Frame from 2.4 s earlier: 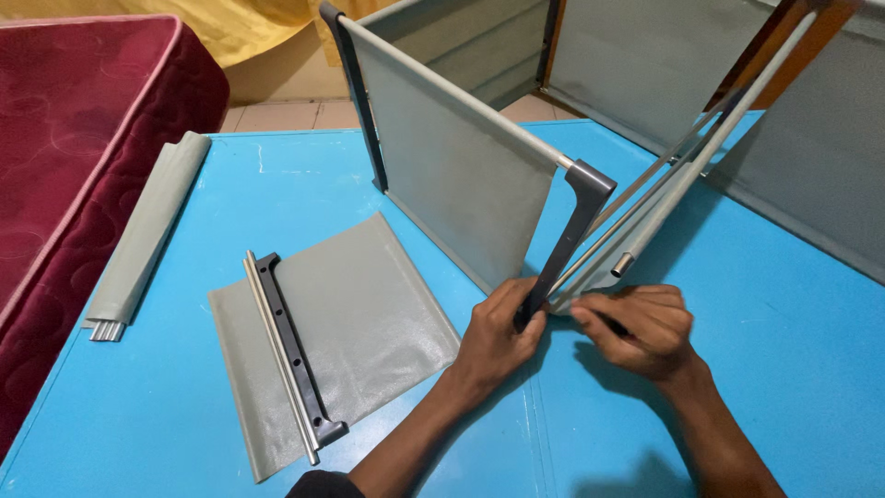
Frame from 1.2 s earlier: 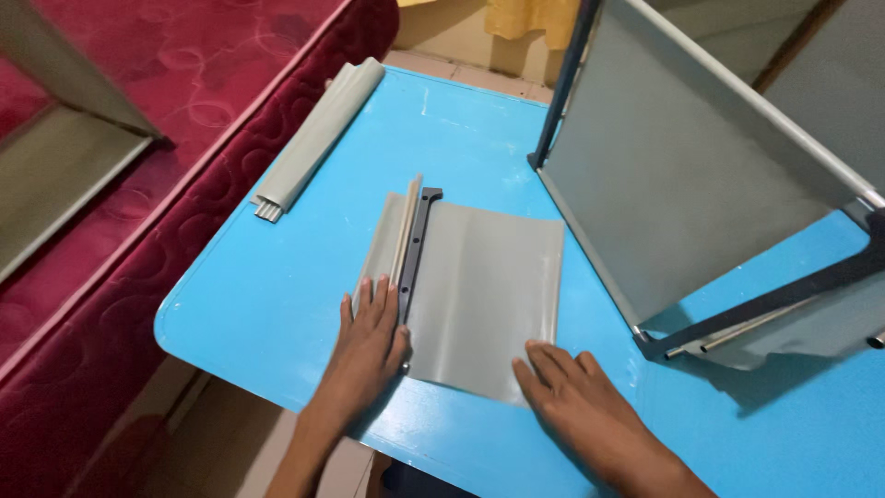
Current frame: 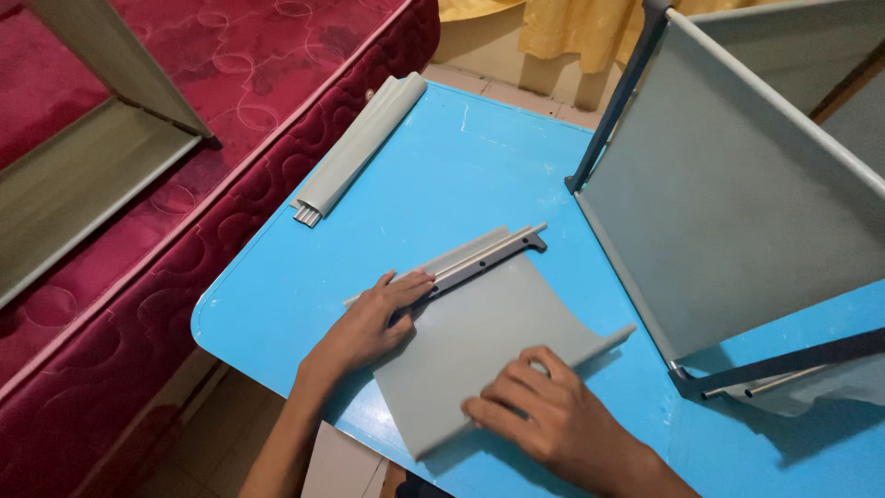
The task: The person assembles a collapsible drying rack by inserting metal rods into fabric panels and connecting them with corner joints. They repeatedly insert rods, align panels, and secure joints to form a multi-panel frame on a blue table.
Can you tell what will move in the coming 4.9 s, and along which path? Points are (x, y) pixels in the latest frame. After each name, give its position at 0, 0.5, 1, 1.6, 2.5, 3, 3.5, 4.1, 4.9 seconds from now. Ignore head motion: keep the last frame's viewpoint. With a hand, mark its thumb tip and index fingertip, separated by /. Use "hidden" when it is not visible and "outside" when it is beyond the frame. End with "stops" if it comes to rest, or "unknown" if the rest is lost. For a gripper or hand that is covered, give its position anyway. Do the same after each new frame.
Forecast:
grey fabric panel: (477, 339) (477, 299) (449, 267) (443, 286) (493, 359) (479, 362) (485, 370) (491, 373) (489, 376)
pair of metal rods: (454, 268) (432, 282) (479, 260) (537, 232) (462, 264) (460, 256) (433, 276) (454, 275) (442, 280)
black plastic connector bar: (467, 271) (526, 246) (533, 246) (540, 245) (469, 274) (467, 267) (436, 287) (454, 286) (450, 289)
left hand: (404, 318)/(430, 282) (413, 328)/(413, 274) (404, 327)/(396, 318) (362, 315)/(372, 286) (424, 311)/(421, 275) (414, 304)/(414, 266) (380, 343)/(357, 287) (381, 345)/(361, 308) (375, 348)/(360, 314)
right hand: (486, 425)/(475, 407) (448, 296)/(429, 284) (397, 244)/(381, 197) (397, 258)/(373, 225) (477, 478)/(476, 443) (470, 409)/(458, 368) (482, 293)/(469, 261) (571, 234)/(564, 215) (529, 261)/(530, 243)

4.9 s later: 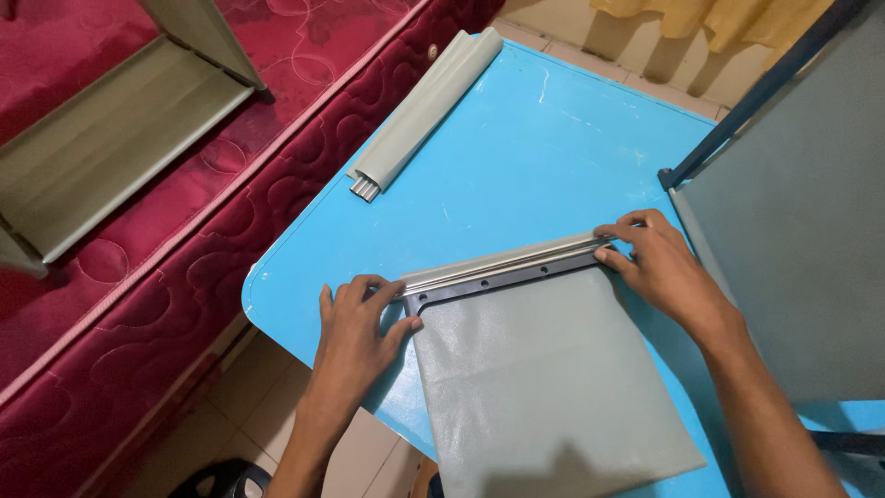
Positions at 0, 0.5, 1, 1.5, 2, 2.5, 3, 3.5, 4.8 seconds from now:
left hand: (420, 328)/(405, 289) (418, 324)/(397, 291) (439, 290)/(426, 262) (443, 268)/(441, 265) (454, 291)/(444, 280) (450, 295)/(452, 298) (455, 296)/(455, 294) (452, 299)/(449, 300) (477, 296)/(466, 282)
right hand: (598, 256)/(599, 235) (589, 258)/(586, 238) (558, 273)/(543, 240) (559, 273)/(549, 243) (558, 271)/(560, 253) (556, 280)/(555, 263) (548, 270)/(546, 260) (533, 287)/(528, 268) (532, 287)/(537, 280)

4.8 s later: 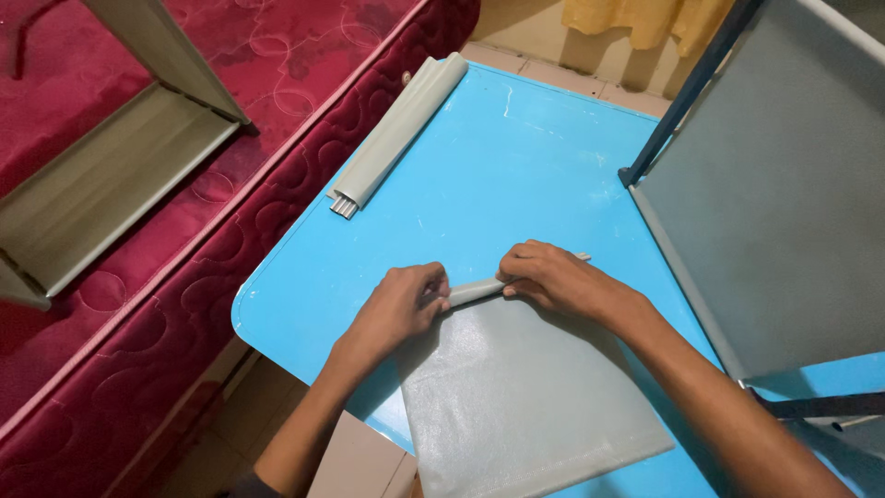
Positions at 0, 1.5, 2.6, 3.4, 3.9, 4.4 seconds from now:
grey fabric panel: (519, 380) (516, 390) (518, 392) (519, 394) (519, 397) (506, 401)
left hand: (451, 307)/(442, 294) (449, 315)/(449, 305) (452, 341)/(452, 303) (450, 351)/(453, 324) (459, 368)/(455, 332) (404, 339)/(404, 327)
right hand: (503, 294)/(509, 287) (509, 307)/(510, 293) (511, 324)/(515, 310) (512, 347)/(500, 314) (515, 346)/(497, 320) (524, 346)/(506, 330)

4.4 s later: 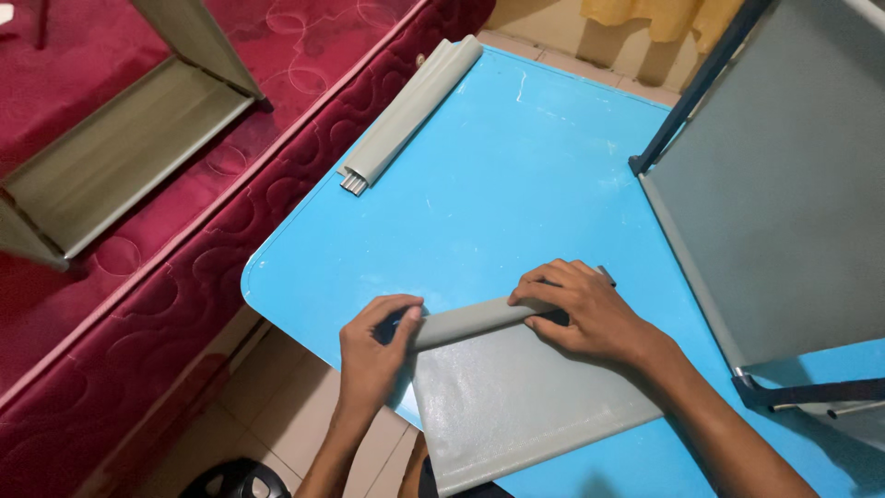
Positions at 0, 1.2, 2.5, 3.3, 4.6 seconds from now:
grey fabric panel: (519, 376) (525, 379) (531, 380) (530, 364) (556, 282)
left hand: (419, 313)/(419, 302) (469, 343)/(466, 319) (483, 358)/(479, 330) (494, 348)/(496, 320) (530, 273)/(524, 249)
right hand: (537, 324)/(519, 309) (541, 327)/(520, 311) (548, 356)/(530, 320) (555, 344)/(542, 317) (583, 286)/(586, 258)

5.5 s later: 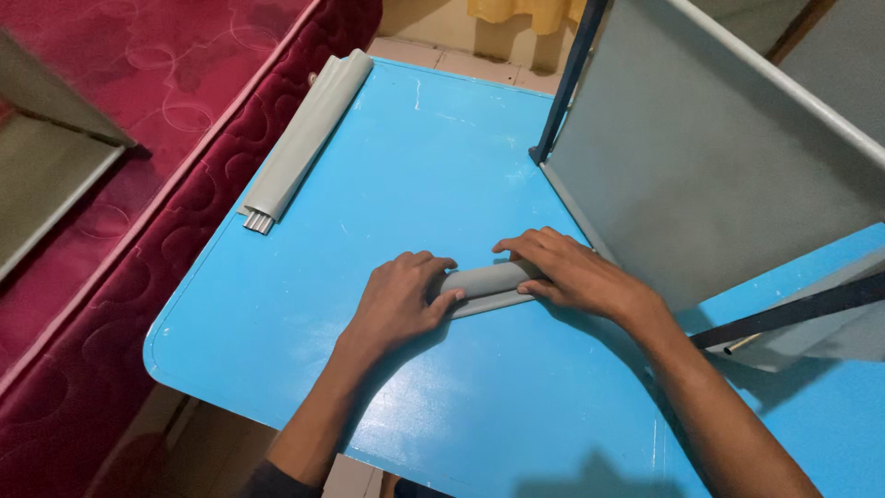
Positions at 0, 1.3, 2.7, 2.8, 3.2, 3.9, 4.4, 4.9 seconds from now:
grey fabric panel: (481, 286) (466, 279) (357, 144) (355, 135) (350, 125) (341, 107) (335, 100) (327, 102)
left hand: (464, 297)/(452, 270) (426, 304)/(443, 262) (341, 202)/(341, 161) (341, 195)/(337, 155) (343, 175)/(337, 153) (349, 179)/(351, 153) (356, 172)/(348, 160) (334, 177)/(328, 162)
right hand: (518, 299)/(496, 256) (517, 297)/(494, 263) (485, 271)/(474, 246) (463, 264)/(454, 234) (381, 200)/(379, 170) (364, 151)/(368, 138) (359, 141)/(351, 138) (351, 136)/(348, 127)

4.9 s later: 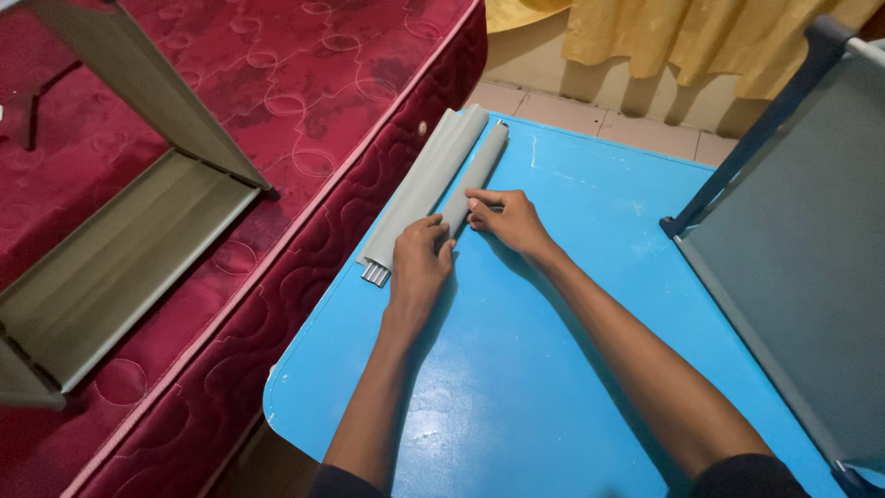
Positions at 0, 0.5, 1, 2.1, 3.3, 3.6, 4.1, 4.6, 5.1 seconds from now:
left hand: (451, 243)/(447, 226) (437, 234)/(413, 213) (434, 228)/(412, 208) (415, 214)/(396, 198) (539, 278)/(540, 266) (599, 336)/(589, 332) outside outside outside
right hand: (470, 203)/(466, 191) (461, 197)/(459, 185) (456, 201)/(457, 180) (456, 213)/(460, 183) (553, 318)/(547, 296) (627, 372)/(615, 344) outside outside outside

